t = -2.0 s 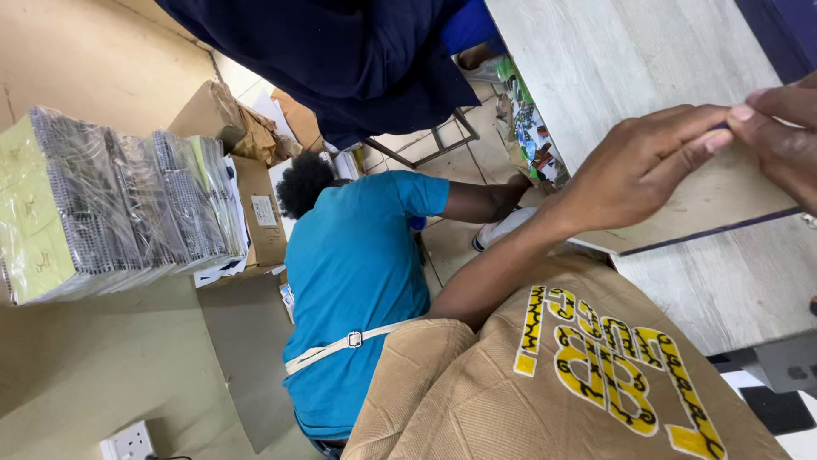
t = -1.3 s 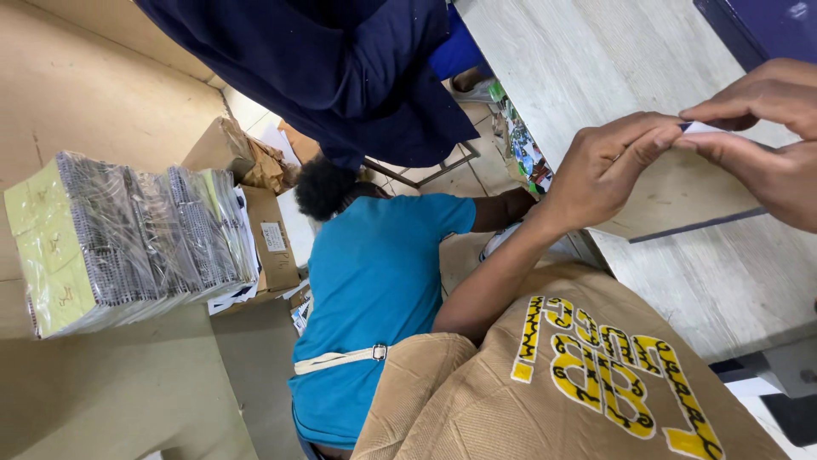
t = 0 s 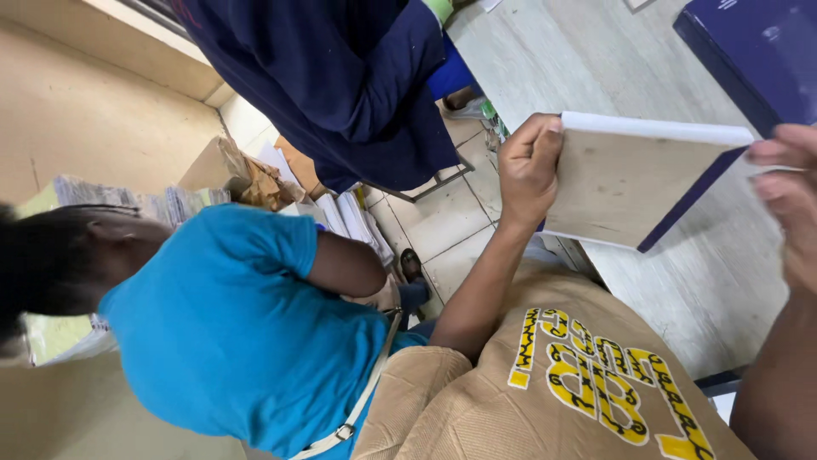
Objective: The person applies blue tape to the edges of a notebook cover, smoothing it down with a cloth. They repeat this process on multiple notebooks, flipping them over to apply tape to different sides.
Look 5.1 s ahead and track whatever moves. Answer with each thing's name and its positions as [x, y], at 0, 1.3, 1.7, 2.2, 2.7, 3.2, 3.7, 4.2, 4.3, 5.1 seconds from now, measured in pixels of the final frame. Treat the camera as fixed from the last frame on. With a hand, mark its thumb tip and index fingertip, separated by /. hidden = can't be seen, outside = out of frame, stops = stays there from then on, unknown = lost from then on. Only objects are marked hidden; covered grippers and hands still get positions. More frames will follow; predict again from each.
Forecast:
cardboard notebook cover with blue edges: [632, 181] [703, 233] [687, 230] [704, 233] [714, 197] [660, 203] [638, 197] [629, 186] [620, 191] [631, 188]
left hand: [555, 123]/[571, 140] [691, 168]/[731, 149] [687, 163]/[684, 172] [704, 170]/[705, 175] [656, 138]/[677, 100] [636, 124]/[601, 148] [621, 108]/[625, 126] [618, 129]/[617, 109] [613, 132]/[621, 102] [652, 144]/[662, 115]
right hand: [731, 183]/[766, 132] [723, 162]/[720, 165] [701, 172]/[698, 172] [719, 174]/[722, 171] [798, 156]/[794, 165] [772, 140]/[770, 130] [727, 139]/[728, 135] [718, 135]/[702, 125] [691, 152]/[701, 131] [676, 135]/[692, 121]

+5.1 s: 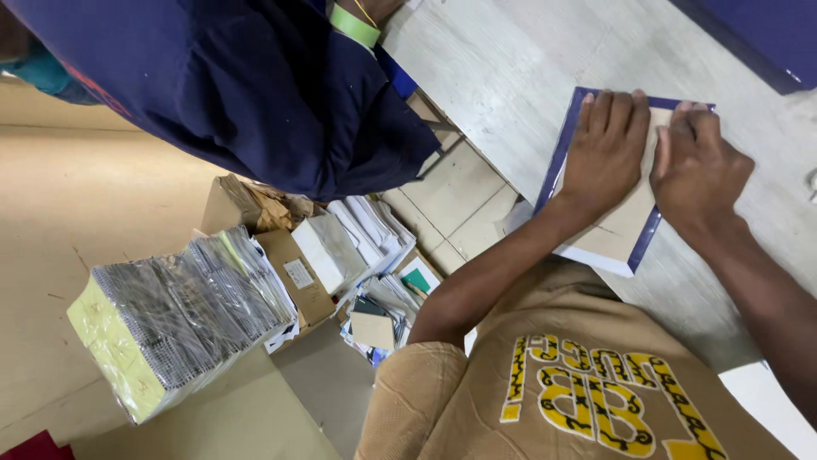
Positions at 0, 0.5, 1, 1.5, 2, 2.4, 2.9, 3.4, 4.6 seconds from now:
cardboard notebook cover with blue edges: [622, 185] [620, 177] [617, 178] [605, 171] [599, 181] [598, 186] [606, 186] [605, 178] [618, 205]
crumpled white cloth: [812, 185] outside [642, 53] [680, 45] [727, 70] [604, 50] [592, 108] [641, 38] outside
left hand: [639, 125]/[644, 89] [638, 144]/[661, 110] [638, 145]/[656, 122] [632, 139]/[642, 120] [622, 144]/[588, 97] [599, 144]/[582, 115] [598, 142]/[584, 120] [602, 137]/[590, 113] [554, 149]/[547, 126]
right hand: [663, 117]/[681, 94] outside [633, 87]/[630, 86] [662, 99]/[650, 101] [720, 118]/[703, 109] [606, 100]/[597, 105] [579, 98]/[591, 101] [607, 98]/[623, 103] [768, 225]/outside

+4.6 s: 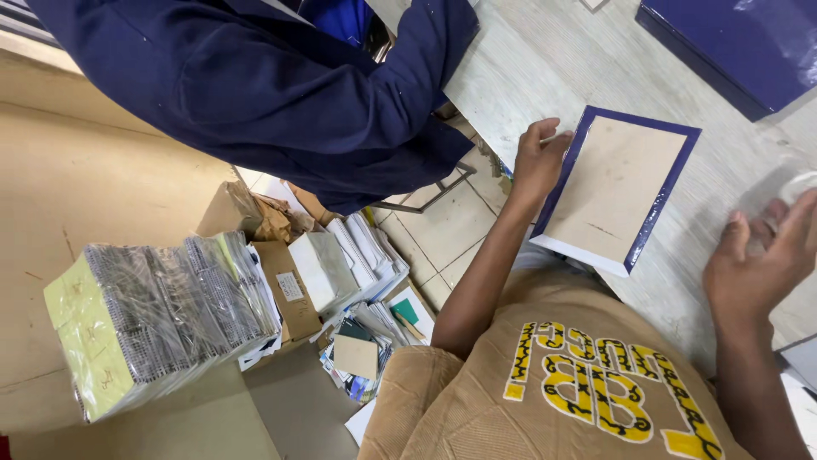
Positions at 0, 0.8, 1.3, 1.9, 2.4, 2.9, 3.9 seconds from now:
cardboard notebook cover with blue edges: [617, 189] [592, 196] [615, 234] [630, 241] [640, 226] [636, 185] [613, 231]
left hand: [565, 132]/[558, 121] [554, 197]/[559, 185] [564, 192]/[579, 180] [587, 185]/[595, 191] [628, 188]/[645, 189] [580, 179]/[581, 190] [614, 202]/[625, 199]
right hand: [743, 214]/outside [566, 188]/[560, 172] [590, 188]/[593, 186] [613, 190]/[618, 186] [639, 184]/[640, 178] unknown

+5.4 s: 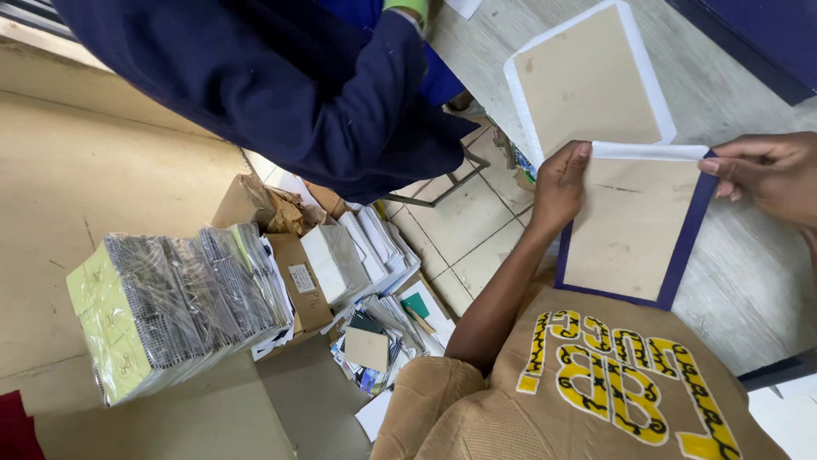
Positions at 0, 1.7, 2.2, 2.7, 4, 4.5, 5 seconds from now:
cardboard notebook cover with blue edges: [632, 225] [641, 231] [638, 222] [644, 226] [673, 235] [671, 232] [663, 234]
crumpled white cloth: hidden [728, 170] [658, 170] [772, 211] [652, 181] [641, 175] [645, 181]
left hand: [586, 147]/[600, 157] [658, 205]/[660, 177] [652, 196]/[648, 180] [666, 210]/[670, 171] [665, 213]/[659, 186] [665, 209]/[655, 192] [662, 211]/[654, 194]
right hand: [702, 160]/[700, 156] [698, 162]/[695, 163] [669, 176]/[671, 182] [764, 216]/[776, 216] [652, 173]/[672, 175] [640, 174]/[662, 176] [646, 178]/[670, 181]

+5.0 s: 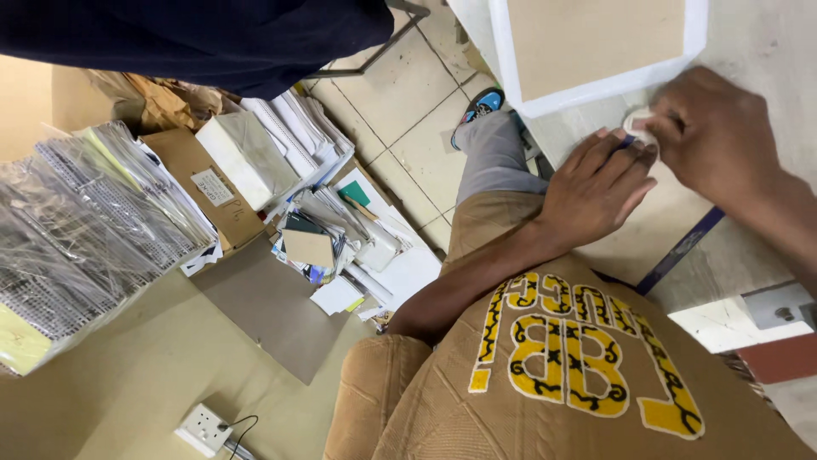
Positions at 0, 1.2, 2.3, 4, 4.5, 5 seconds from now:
cardboard notebook cover with blue edges: hidden outside outside [736, 407] outside outside
cardboard notebook cover with white flaps: [597, 41] [597, 41] [597, 41] [597, 41] [597, 41] [625, 3]
crumpled white cloth: [638, 124] outside stops
left hand: [654, 180]/[651, 157] [741, 139]/[733, 128] [748, 216]/[709, 187] [476, 129]/[496, 97] [477, 101]/[470, 85] [522, 88]/[496, 96]
right hand: [640, 119]/[669, 130] [768, 146]/[773, 187] [753, 170]/[731, 211] [659, 223]/[644, 237] unknown

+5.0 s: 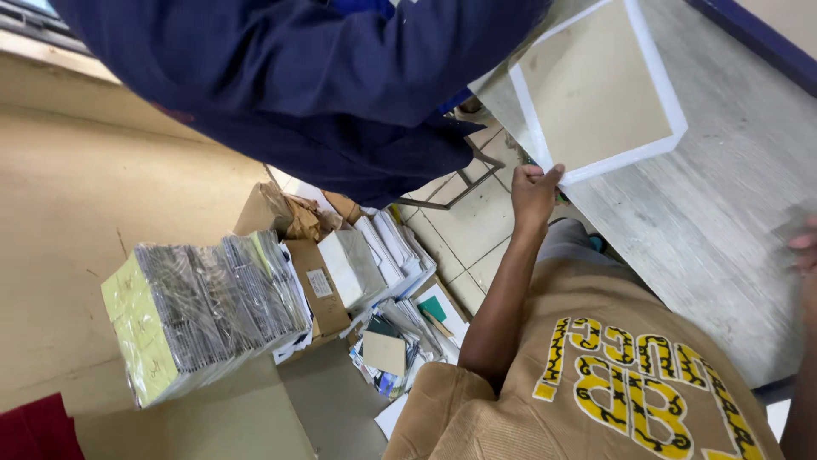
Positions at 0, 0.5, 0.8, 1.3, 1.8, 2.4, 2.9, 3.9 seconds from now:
cardboard notebook cover with white flaps: [596, 92] [600, 95] [569, 107] [583, 185] [642, 197] [656, 180] [667, 177] [659, 173]
left hand: [557, 164]/[540, 173] [557, 171]/[552, 187] [524, 167]/[516, 164] [502, 203]/[515, 187] [559, 151]/[566, 147] [596, 116]/[603, 108] [663, 151]/[707, 113] [673, 171]/[706, 134]
right hand: outside/[800, 223] [798, 215]/[785, 218] [783, 214]/[764, 225] [635, 207]/[622, 136] [684, 168]/[703, 153] [730, 160]/[760, 148] [705, 154]/[748, 142] outside

